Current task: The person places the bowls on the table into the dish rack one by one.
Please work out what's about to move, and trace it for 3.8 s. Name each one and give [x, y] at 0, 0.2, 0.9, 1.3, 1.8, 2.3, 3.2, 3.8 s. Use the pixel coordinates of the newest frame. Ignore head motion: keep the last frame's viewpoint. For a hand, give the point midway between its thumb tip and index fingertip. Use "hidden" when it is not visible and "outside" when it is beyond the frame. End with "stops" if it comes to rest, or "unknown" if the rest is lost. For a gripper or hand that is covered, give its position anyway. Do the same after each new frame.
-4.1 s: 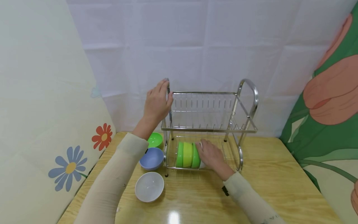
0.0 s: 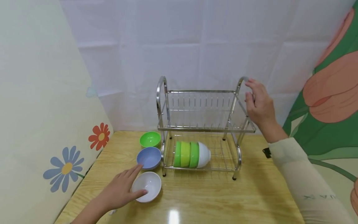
white bowl: [148, 187] [148, 187] [148, 187] [148, 187] [149, 186] [149, 186] [153, 186] [159, 183]

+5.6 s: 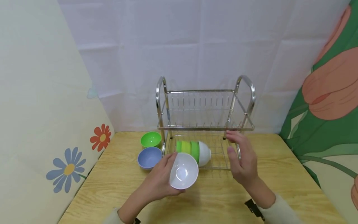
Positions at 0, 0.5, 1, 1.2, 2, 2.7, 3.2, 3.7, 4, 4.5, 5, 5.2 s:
white bowl: [183, 170] [190, 166] [193, 166] [194, 166] [198, 166] [199, 166] [208, 161] [217, 156] [219, 154] [220, 153] [217, 154] [216, 155]
left hand: [182, 173] [188, 169] [192, 168] [194, 168] [198, 168] [198, 168] [183, 153] [171, 133] [168, 113] [167, 90] [172, 80] [173, 78]
right hand: [232, 142] [214, 148] [207, 152] [205, 152] [204, 153] [205, 152] [210, 147] [218, 141] [220, 139] [219, 137] [215, 137] [213, 137]

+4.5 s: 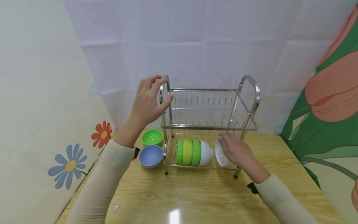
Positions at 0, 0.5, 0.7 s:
left hand: [171, 88] [176, 78] [177, 76]

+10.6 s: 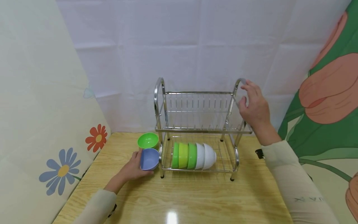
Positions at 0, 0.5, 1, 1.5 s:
blue bowl: [149, 159] [146, 159] [143, 157] [140, 155]
left hand: [148, 160] [145, 161] [141, 159] [138, 157]

